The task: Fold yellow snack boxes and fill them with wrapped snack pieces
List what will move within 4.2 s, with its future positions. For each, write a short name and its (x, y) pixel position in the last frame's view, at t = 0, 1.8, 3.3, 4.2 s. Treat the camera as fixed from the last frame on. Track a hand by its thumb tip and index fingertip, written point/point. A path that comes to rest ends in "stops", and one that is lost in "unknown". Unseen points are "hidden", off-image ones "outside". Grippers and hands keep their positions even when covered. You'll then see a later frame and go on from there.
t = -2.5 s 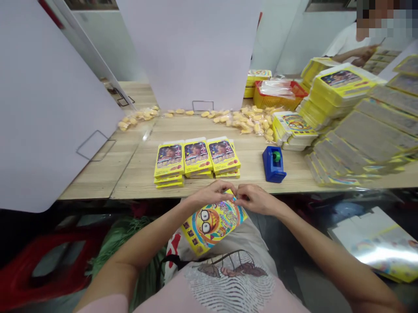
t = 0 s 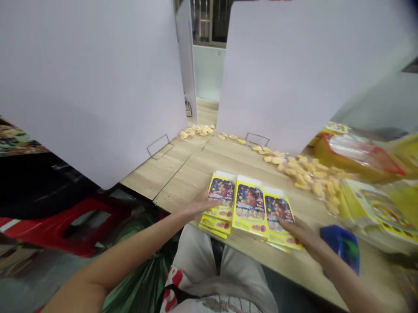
yellow snack box: (221, 197) (218, 187) stops
wrapped yellow snack: hidden (213, 144) (241, 145) (221, 173)
wrapped yellow snack: hidden (261, 162) (253, 156) (230, 176)
left hand: (223, 203)/(227, 195) (215, 150)/(216, 145) (248, 143)/(242, 147) (220, 172)/(223, 171)
right hand: (280, 217)/(273, 216) (258, 163)/(268, 159) (251, 143)/(251, 151) (231, 170)/(231, 172)

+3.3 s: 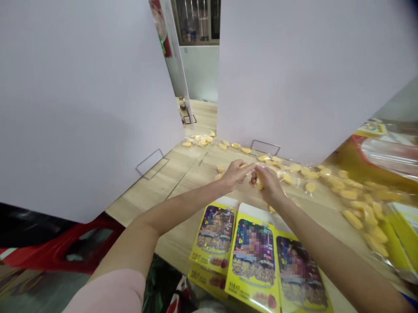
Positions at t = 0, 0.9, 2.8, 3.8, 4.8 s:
wrapped yellow snack: (244, 167) (219, 202) hidden hidden hidden
wrapped yellow snack: (259, 183) (231, 206) hidden hidden hidden
wrapped yellow snack: (219, 177) (219, 177) (215, 175) (214, 178) (215, 210)
wrapped yellow snack: (221, 169) (221, 169) (221, 170) hidden (230, 215)
left hand: (252, 165)/(245, 170) (218, 201)/(222, 199) (219, 180)/(215, 172) (217, 165)/(217, 168) (216, 207)/(220, 197)
right hand: (256, 165)/(257, 174) (232, 196)/(232, 198) (220, 171)/(222, 165) unknown

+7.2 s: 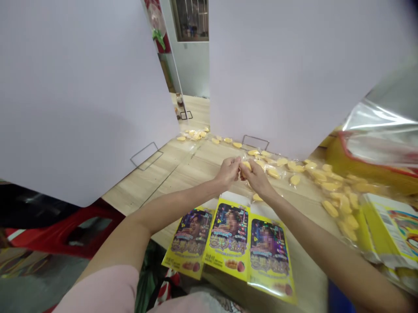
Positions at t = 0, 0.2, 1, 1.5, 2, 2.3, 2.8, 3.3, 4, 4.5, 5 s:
yellow snack box: (229, 236) (229, 236) (229, 236) (229, 236) (229, 236) (226, 246) stops
wrapped yellow snack: (238, 169) (239, 167) (224, 169) (228, 178) (228, 203) hidden hidden hidden hidden hidden hidden
wrapped yellow snack: (246, 165) (252, 165) (258, 168) (255, 183) (241, 208) hidden hidden hidden hidden hidden hidden
wrapped yellow snack: (216, 186) (216, 186) (216, 186) (216, 186) (216, 186) (216, 186) (216, 186) (221, 182) (236, 167) (224, 188) (228, 205)
wrapped yellow snack: hidden hidden hidden hidden (251, 182) (251, 182) (251, 182) (253, 179) (243, 173) (241, 194) (241, 209)
left hand: (243, 154)/(240, 166) (244, 154)/(238, 166) (233, 155)/(228, 167) (233, 165)/(231, 171) (229, 196)/(230, 193) (228, 203)/(230, 204) (231, 202)/(233, 199) (219, 184)/(221, 183) (245, 163)/(243, 170) (228, 187)/(225, 187) (228, 205)/(232, 199)
right hand: (240, 161)/(244, 169) (246, 160)/(249, 170) (254, 161)/(254, 170) (257, 171)/(255, 179) (243, 197)/(246, 199) (243, 205)/(241, 209) (240, 204)/(240, 204) (250, 182)/(252, 182) (245, 165)/(245, 174) (244, 187)/(244, 190) (241, 202)/(245, 204)

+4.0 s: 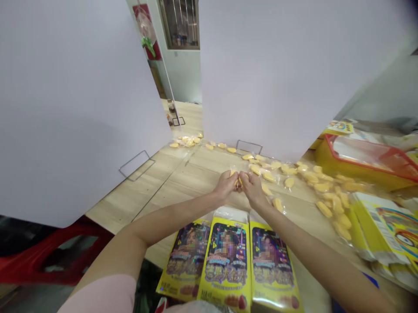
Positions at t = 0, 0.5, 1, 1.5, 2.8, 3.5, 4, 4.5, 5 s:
wrapped yellow snack: (233, 176) (222, 199) (226, 216) hidden hidden hidden hidden hidden hidden
wrapped yellow snack: (240, 181) (240, 203) (240, 219) hidden hidden hidden hidden hidden hidden
wrapped yellow snack: hidden (265, 189) (265, 189) (265, 189) (276, 190) (266, 213) (261, 228) hidden hidden
wrapped yellow snack: (278, 204) (278, 204) (278, 204) (278, 204) (288, 193) (286, 217) (282, 231) hidden hidden
left hand: (242, 171)/(240, 178) (226, 197)/(223, 197) (227, 216)/(230, 209) (229, 226)/(224, 226) (283, 180)/(281, 191) (263, 207)/(267, 203) (257, 220)/(261, 221) (266, 219)/(261, 221) (269, 199)/(274, 195)
right hand: (241, 172)/(242, 182) (243, 196)/(242, 198) (240, 212)/(244, 213) (236, 218)/(239, 231) (285, 179)/(284, 192) (287, 206)/(294, 213) (281, 218)/(282, 215) (278, 215)/(277, 220) (269, 178)/(272, 175)

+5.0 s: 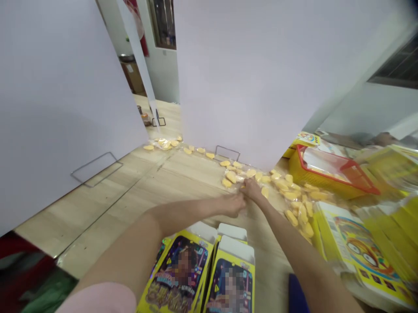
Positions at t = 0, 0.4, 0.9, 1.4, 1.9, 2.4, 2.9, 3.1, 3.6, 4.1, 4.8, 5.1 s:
yellow snack box: (159, 256) (159, 256) (159, 256) (159, 256) (159, 256) (159, 256) (159, 256) (159, 256) (132, 282) (127, 286) (89, 226) (124, 203)
yellow snack box: (231, 289) (231, 289) (231, 289) (231, 289) (231, 289) (231, 289) (237, 307) (234, 312) (232, 311) (258, 291) (161, 192) (153, 211)
wrapped yellow snack: (240, 203) (231, 187) (234, 213) (232, 234) (237, 247) (235, 245) hidden hidden hidden hidden hidden hidden
wrapped yellow snack: (244, 183) (250, 199) (260, 215) (256, 242) (252, 250) (251, 250) hidden hidden hidden hidden hidden hidden
left hand: (239, 209)/(244, 205) (242, 185)/(239, 185) (246, 200)/(243, 193) (247, 233)/(237, 224) (251, 230)/(241, 231) (232, 237)/(233, 236) (234, 243)/(233, 242) (226, 261)/(219, 263) (171, 235)/(170, 231) (165, 234)/(161, 242) (121, 193)/(120, 198) (151, 181)/(149, 183)
right hand: (244, 186)/(245, 183) (248, 188)/(248, 185) (262, 209)/(263, 208) (259, 235)/(264, 234) (254, 238)/(258, 239) (254, 238)/(256, 238) (249, 248)/(246, 253) (245, 253)/(246, 261) (236, 267)/(227, 245) (258, 248)/(250, 229) (170, 183)/(168, 180) (164, 195)/(163, 189)

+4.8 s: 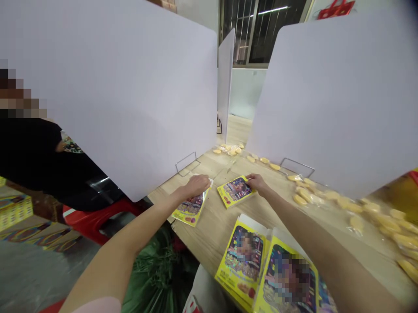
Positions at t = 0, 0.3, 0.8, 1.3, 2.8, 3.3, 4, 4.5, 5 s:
yellow snack box: (287, 283) (287, 283) (288, 303) (223, 198) (216, 194) stops
yellow snack box: (192, 203) (212, 192) (219, 187) stops
yellow snack box: (236, 190) (229, 205) (233, 203) stops
wrapped yellow snack: hidden hidden (305, 200) (305, 200) (305, 189) (304, 197) (314, 230) (300, 253) hidden
wrapped yellow snack: hidden hidden (310, 194) (310, 194) (307, 196) (316, 206) (332, 235) (318, 259) (315, 267)
left hand: (211, 183)/(207, 187) (229, 178)/(225, 180) (337, 301)/(314, 268) (250, 194)/(239, 190) (297, 206)/(309, 206) (309, 193)/(302, 198) (321, 216)/(311, 220) (296, 242)/(298, 242) (293, 250)/(288, 256)
right hand: (247, 184)/(244, 180) (244, 193)/(241, 187) (327, 237)/(325, 234) (345, 270)/(340, 257) (306, 192)/(306, 189) (318, 193)/(315, 190) (343, 230)/(347, 228) (324, 251)/(324, 258) (321, 268)/(325, 279)

